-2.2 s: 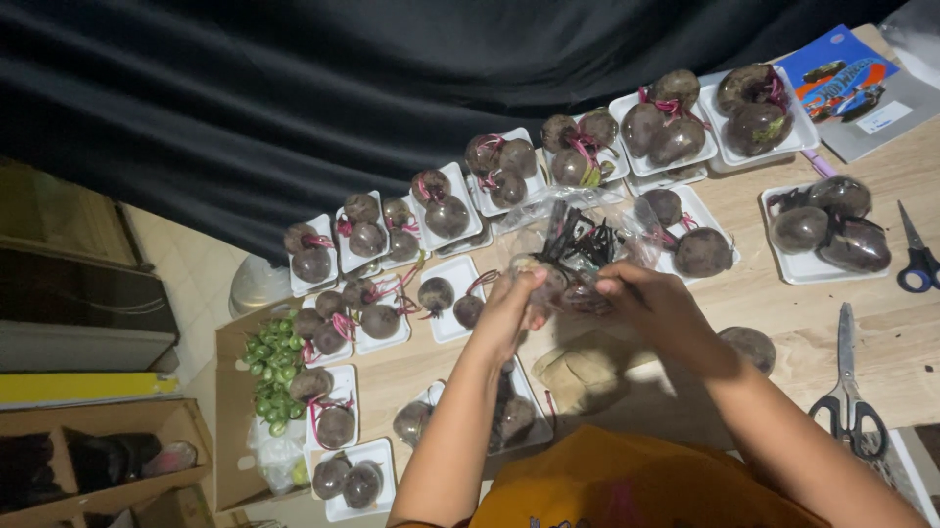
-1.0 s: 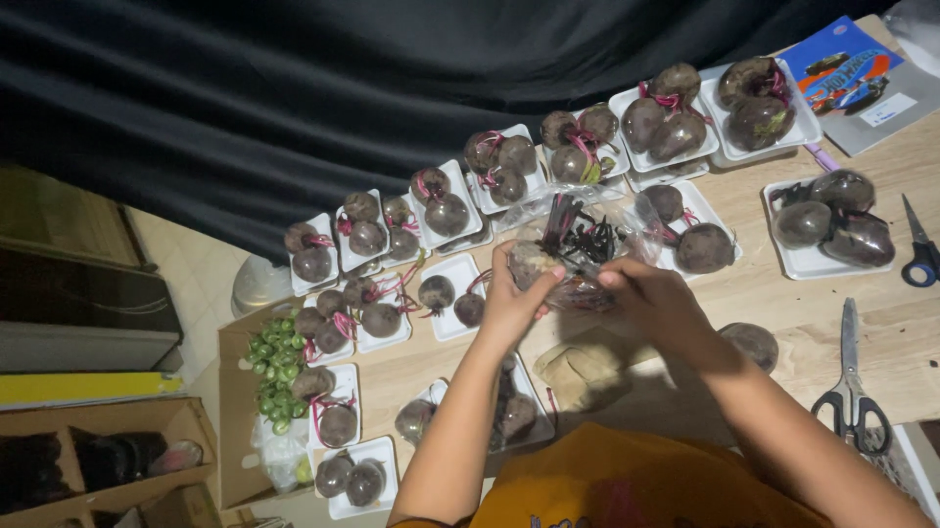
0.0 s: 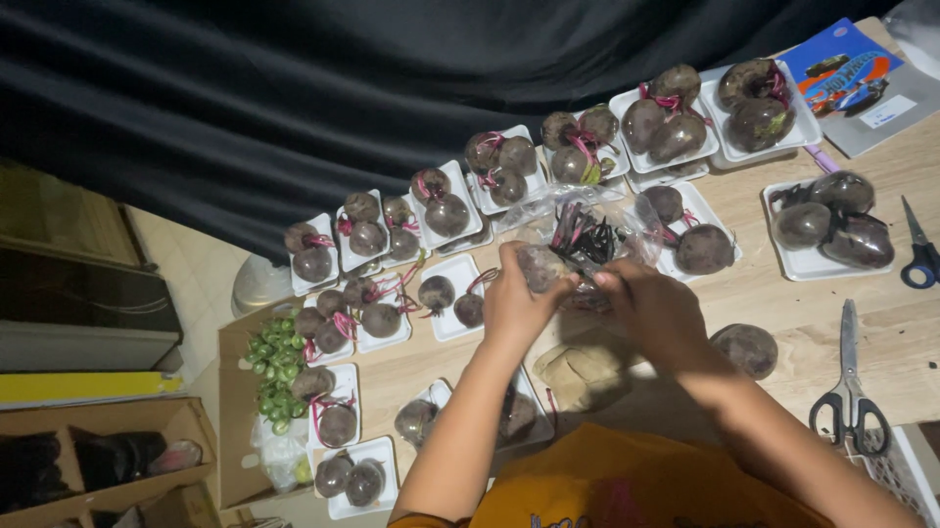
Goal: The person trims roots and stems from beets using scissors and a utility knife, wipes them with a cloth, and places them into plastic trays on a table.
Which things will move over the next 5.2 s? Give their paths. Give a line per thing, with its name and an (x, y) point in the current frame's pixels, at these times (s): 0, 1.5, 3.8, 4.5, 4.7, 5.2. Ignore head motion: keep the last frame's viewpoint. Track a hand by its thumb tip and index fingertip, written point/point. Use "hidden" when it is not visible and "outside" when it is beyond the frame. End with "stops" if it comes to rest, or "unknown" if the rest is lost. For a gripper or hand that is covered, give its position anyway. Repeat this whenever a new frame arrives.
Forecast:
green utility knife: (617, 283) (656, 256) hidden (648, 291) (626, 281) (598, 286)
left hand: (580, 280)/(529, 250) (565, 284)/(525, 255) (517, 248)/(543, 232) (530, 245)/(539, 250) (534, 245)/(546, 255) (543, 254)/(551, 261)
right hand: (602, 275)/(601, 279) (636, 259)/(655, 250) (684, 261)/(651, 268) (652, 270)/(637, 257) (619, 287)/(603, 257) (601, 285)/(579, 258)

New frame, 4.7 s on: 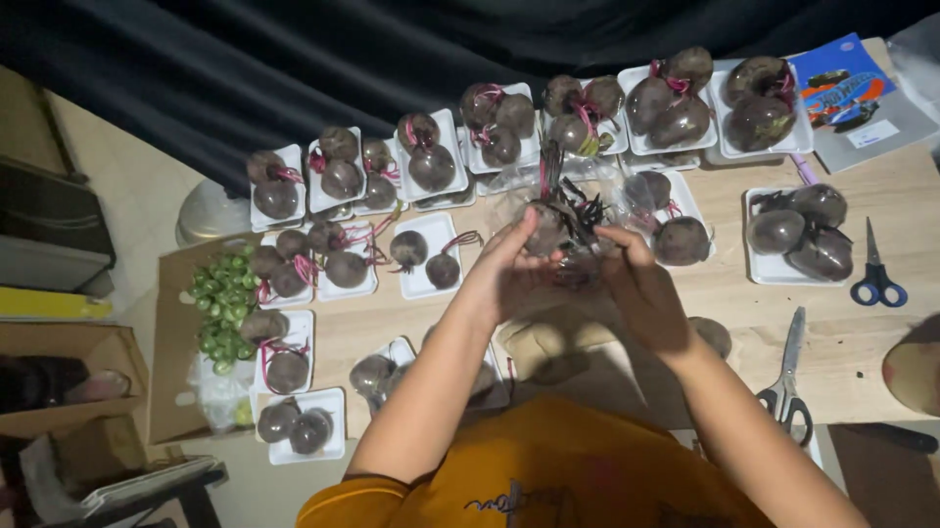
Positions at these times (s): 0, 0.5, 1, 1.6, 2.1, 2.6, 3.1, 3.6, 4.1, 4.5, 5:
beet with red stems: (545, 230) (545, 241) (522, 234) (521, 233) (520, 236) (529, 245) (538, 246) (524, 220) (511, 226) (521, 234) (520, 237)
green utility knife: (617, 258) (591, 258) (607, 250) (608, 257) (608, 261) (614, 265) (613, 280) (610, 274) (647, 251) (652, 246) (629, 255)
left hand: (533, 206)/(540, 220) (542, 217)/(545, 227) (511, 218)/(513, 227) (506, 221)/(508, 219) (507, 222)/(511, 220) (510, 217)/(530, 232) (520, 222)/(530, 232) (567, 232)/(517, 198) (480, 199)/(528, 218) (506, 219)/(511, 214) (527, 231)/(514, 207)
right hand: (609, 263)/(598, 231) (594, 258)/(575, 227) (602, 238)/(604, 216) (597, 243)/(594, 230) (599, 242)/(588, 238) (605, 252)/(591, 251) (594, 259)/(576, 251) (602, 248)/(584, 243) (626, 255)/(631, 237) (629, 241)/(625, 227) (626, 236)/(611, 231)

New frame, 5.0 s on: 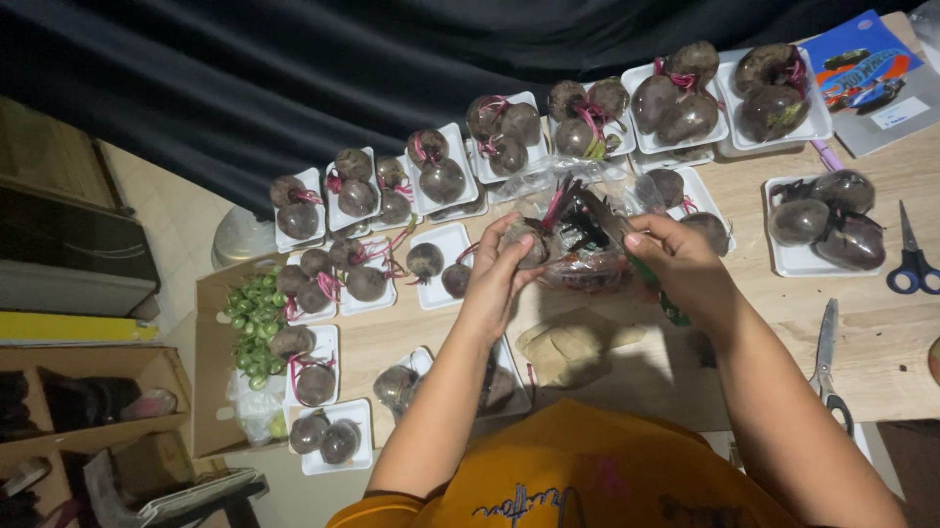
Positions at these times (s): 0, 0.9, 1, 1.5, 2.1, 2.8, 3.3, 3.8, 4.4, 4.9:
beet with red stems: (524, 243) (531, 250) (531, 250) (535, 252) (529, 250) (543, 252) (540, 254) (539, 252) (519, 256) (523, 253)
green utility knife: (634, 255) (636, 256) (634, 255) (632, 264) (614, 293) (618, 300) (613, 307) (612, 289) (621, 265) (613, 297)
left hand: (529, 237)/(518, 215) (501, 231)/(534, 236) (502, 232)/(535, 238) (505, 229)/(537, 239) (535, 248)/(517, 218) (550, 261)/(528, 226) (559, 264)/(518, 224) (554, 264)/(518, 225) (479, 238)/(525, 239) (494, 248)/(510, 226)
right hand: (630, 236)/(615, 232) (630, 241)/(616, 236) (627, 243)/(613, 239) (618, 270)/(607, 251) (606, 259)/(588, 257) (610, 249)/(582, 228) (602, 245)/(581, 222) (597, 231)/(583, 214) (603, 228)/(595, 219) (583, 256)/(569, 253)

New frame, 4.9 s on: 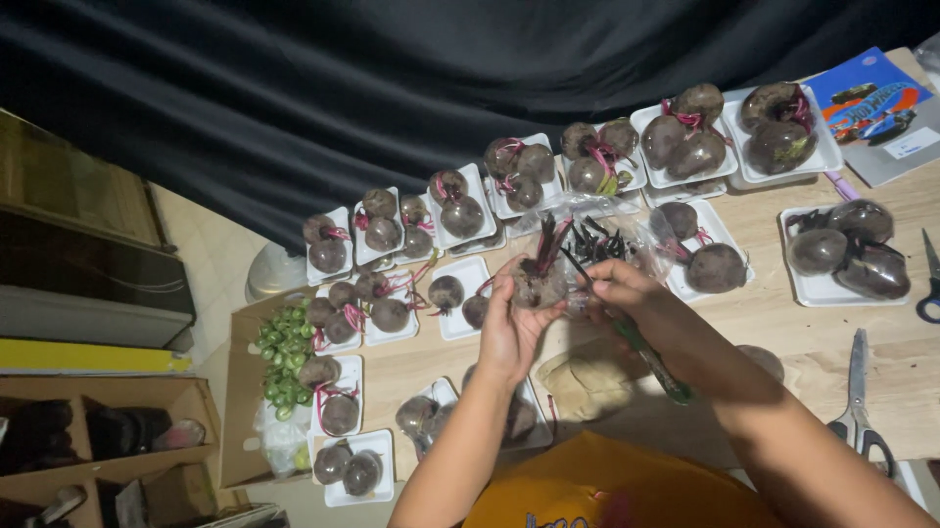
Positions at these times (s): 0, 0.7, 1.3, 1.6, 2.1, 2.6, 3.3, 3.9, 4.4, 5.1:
beet with red stems: (538, 285) (542, 288) (542, 286) (534, 277) (525, 276) (520, 273) (528, 280) (533, 281) (540, 295) (521, 293)
green utility knife: (624, 326) (622, 334) (627, 301) (641, 294) (634, 304) (622, 307) (620, 306) (610, 311) (599, 311) (631, 289)
left hand: (510, 279)/(524, 259) (515, 281)/(529, 262) (511, 271)/(548, 264) (546, 292)/(515, 252) (531, 283)/(503, 251) (536, 284)/(493, 252) (554, 293)/(503, 258) (563, 293)/(500, 259) (574, 298)/(514, 277) (498, 289)/(515, 277)
right hand: (594, 286)/(581, 283) (594, 281)/(581, 266) (606, 255)/(596, 247) (618, 244)/(603, 249) (609, 267)/(592, 260) (605, 274)/(589, 258) (610, 265)/(591, 234) (588, 273)/(583, 237) (583, 278)/(587, 245) (615, 267)/(603, 255)

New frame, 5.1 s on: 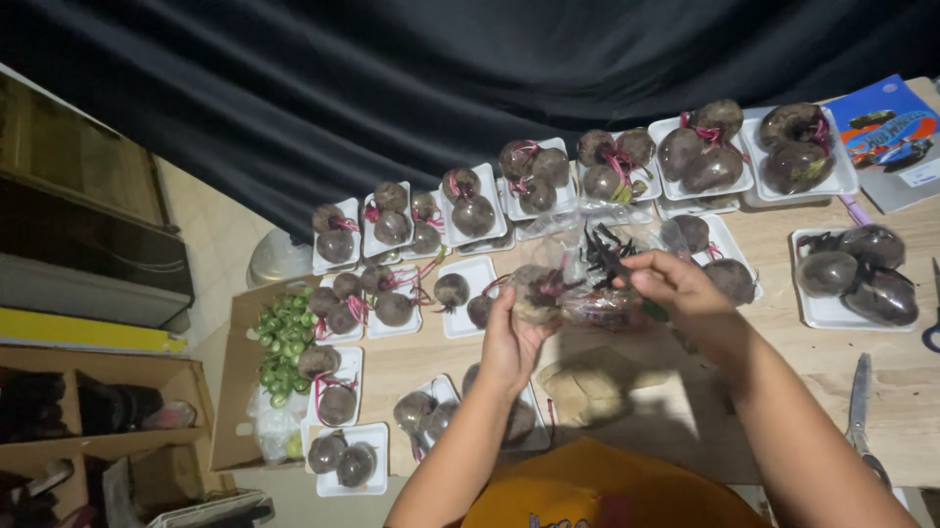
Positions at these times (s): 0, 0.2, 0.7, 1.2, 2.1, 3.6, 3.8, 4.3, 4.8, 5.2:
beet with red stems: (535, 295) (529, 296) (526, 300) (509, 290) (518, 289) (540, 275) (538, 276) (537, 282) (545, 288) (538, 290)
green utility knife: (648, 298) (652, 302) (637, 323) (649, 312) (654, 314) (692, 303) (688, 301) (672, 306) (660, 307) (657, 310)
left hand: (512, 290)/(529, 278) (508, 292)/(530, 269) (505, 301)/(529, 268) (494, 299)/(505, 257) (517, 298)/(514, 260) (535, 277)/(535, 246) (532, 280)/(533, 248) (525, 283)/(536, 252) (528, 282)/(547, 258) (517, 286)/(542, 258)
right hand: (634, 275)/(622, 263) (638, 315)/(617, 295) (616, 336)/(596, 322) (621, 323)/(599, 308) (625, 309)/(607, 303) (641, 309)/(629, 292) (639, 307)/(624, 294) (638, 313)/(620, 302) (620, 317)/(602, 302) (629, 319)/(603, 306)

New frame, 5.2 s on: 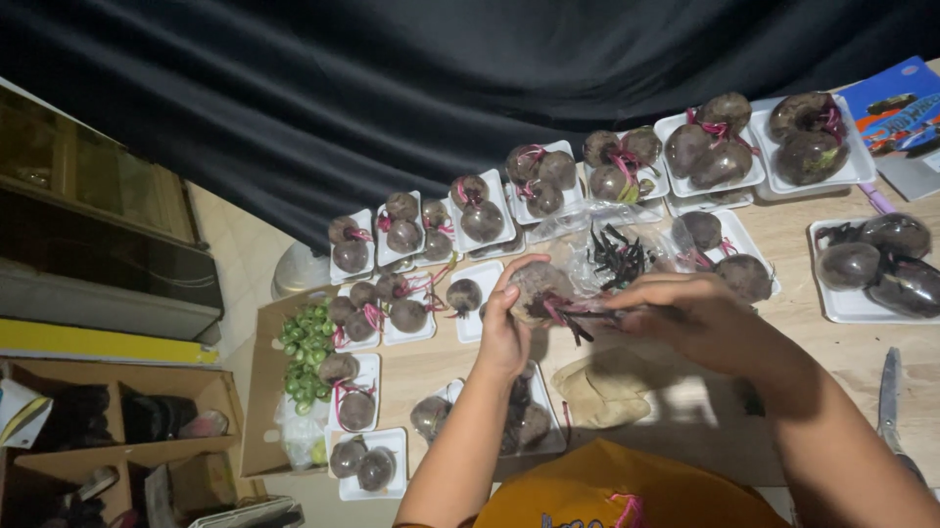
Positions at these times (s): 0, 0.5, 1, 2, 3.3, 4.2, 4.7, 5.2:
green utility knife: (656, 309) (650, 315) (647, 320) (630, 324) (646, 296) (663, 271) (676, 261) (655, 259)
left hand: (518, 290)/(543, 261) (499, 290)/(537, 265) (502, 292)/(544, 270) (502, 285)/(549, 263) (541, 285)/(549, 273) (547, 258)/(550, 275) (526, 274)/(537, 285) (503, 274)/(546, 278)
right hand: (628, 319)/(603, 307) (623, 335)/(600, 317) (613, 341)/(591, 321) (598, 326)/(580, 312) (617, 304)/(608, 286) (621, 275)/(621, 247) (641, 247)/(632, 226) (634, 253)/(629, 222)

